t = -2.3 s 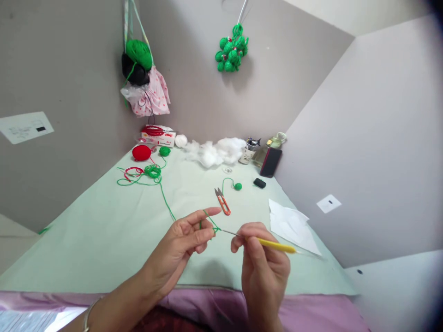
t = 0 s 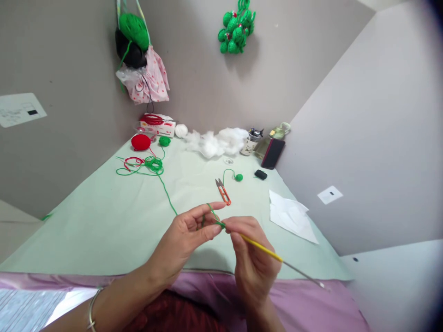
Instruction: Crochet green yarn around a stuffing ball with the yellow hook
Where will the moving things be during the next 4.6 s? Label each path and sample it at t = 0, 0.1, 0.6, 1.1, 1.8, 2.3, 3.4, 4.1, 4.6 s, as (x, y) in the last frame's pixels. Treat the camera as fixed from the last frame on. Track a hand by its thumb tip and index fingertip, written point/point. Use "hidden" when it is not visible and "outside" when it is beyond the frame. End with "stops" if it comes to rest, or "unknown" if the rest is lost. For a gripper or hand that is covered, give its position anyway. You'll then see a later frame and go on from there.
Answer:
yellow crochet hook: (260, 247) (259, 250) (239, 276) (269, 229) (254, 220) (251, 217) (249, 253) (262, 224) (256, 257)
left hand: (224, 225)/(225, 205) (224, 225)/(225, 204) (227, 226)/(228, 206) (219, 216)/(223, 204) (225, 219)/(218, 198) (221, 217)/(215, 195) (224, 222)/(223, 203) (221, 220)/(225, 207) (222, 219)/(224, 204)
right hand: (234, 234)/(225, 227) (233, 235)/(224, 228) (228, 237)/(219, 228) (252, 223)/(244, 224) (235, 216)/(228, 215) (236, 213)/(228, 215) (225, 231)/(217, 224) (246, 222)/(235, 223) (231, 235)/(222, 226)

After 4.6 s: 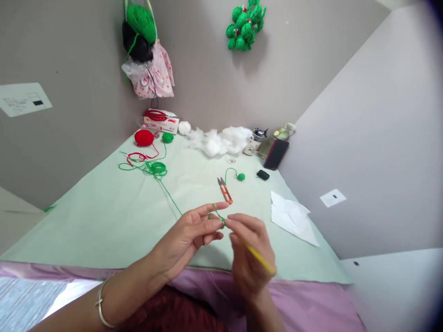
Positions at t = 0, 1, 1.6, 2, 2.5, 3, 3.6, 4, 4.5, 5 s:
yellow crochet hook: (258, 256) (262, 236) (239, 274) (265, 238) (254, 260) (263, 231) (253, 226) (250, 220) (252, 219) (252, 224)
left hand: (224, 217)/(227, 203) (229, 225)/(230, 207) (226, 218)/(227, 201) (230, 224)/(231, 205) (226, 219)/(228, 203) (230, 225)/(232, 208) (227, 224)/(230, 211) (228, 226)/(233, 210) (222, 210)/(225, 198) (227, 219)/(225, 196)
right hand: (233, 234)/(225, 224) (239, 223)/(231, 222) (231, 236)/(221, 227) (240, 226)/(231, 224) (233, 233)/(226, 224) (239, 222)/(232, 221) (231, 223)/(234, 224) (236, 216)/(239, 218) (233, 212)/(235, 212) (230, 215)/(233, 214)

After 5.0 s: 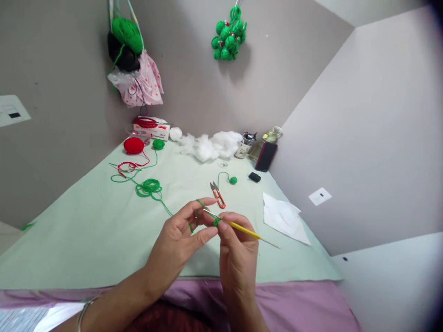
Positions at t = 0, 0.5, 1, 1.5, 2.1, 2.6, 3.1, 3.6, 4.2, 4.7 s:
yellow crochet hook: (242, 229) (243, 243) (245, 235) (248, 230) (247, 269) (256, 254) (262, 236) (255, 250) (240, 220) (241, 220)
left hand: (217, 225)/(215, 201) (215, 222)/(214, 205) (213, 222)/(213, 203) (211, 222)/(215, 204) (211, 224)/(212, 206) (213, 223)/(218, 208) (213, 225)/(216, 208) (218, 231)/(220, 209) (211, 222)/(213, 202) (204, 223)/(209, 201)
right hand: (220, 221)/(224, 220) (219, 227)/(219, 226) (220, 225)/(219, 225) (226, 224)/(219, 223) (221, 244)/(212, 236) (228, 237)/(219, 232) (237, 227)/(228, 229) (228, 233)/(220, 232) (233, 218)/(229, 218) (232, 217)/(226, 216)

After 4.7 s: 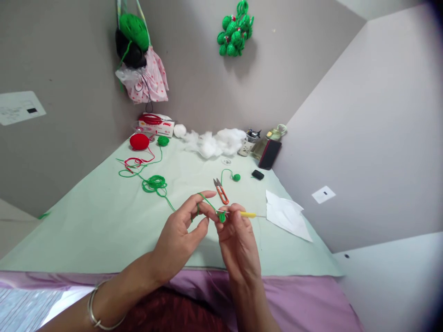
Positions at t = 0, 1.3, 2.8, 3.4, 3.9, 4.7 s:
yellow crochet hook: (245, 214) (252, 226) (256, 225) (245, 263) (254, 245) (254, 235)
left hand: (209, 217)/(214, 196) (211, 218)/(214, 218) (212, 215)/(211, 199) (218, 218)/(214, 197) (218, 217)/(218, 199) (217, 217)/(218, 201)
right hand: (236, 211)/(231, 210) (233, 217)/(227, 215) (238, 218)/(227, 217) (225, 233)/(214, 225) (229, 228)/(222, 222) (229, 223)/(220, 221)

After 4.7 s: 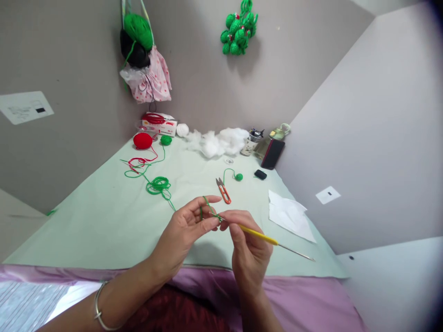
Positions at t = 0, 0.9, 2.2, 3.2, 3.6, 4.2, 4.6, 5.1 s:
yellow crochet hook: (258, 234) (265, 224) (258, 230) (253, 259) (260, 229) (259, 234) (250, 268) (261, 235)
right hand: (232, 222)/(224, 220) (244, 219)/(235, 219) (233, 220)/(225, 217) (230, 231)/(221, 224) (239, 220)/(230, 219) (237, 220)/(228, 219) (230, 233)/(221, 224) (236, 223)/(227, 220)

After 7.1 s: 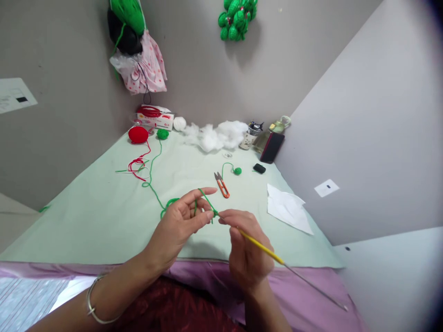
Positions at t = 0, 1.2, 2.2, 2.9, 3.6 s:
yellow crochet hook: (262, 247) (254, 249) (260, 227) (267, 240) (267, 224)
left hand: (217, 209)/(217, 191) (220, 213)/(221, 195) (222, 214)/(225, 199) (219, 212)/(223, 197) (218, 209)/(220, 195)
right hand: (236, 227)/(224, 223) (231, 226)/(221, 218) (233, 216)/(224, 215) (235, 222)/(225, 217) (241, 216)/(232, 216)

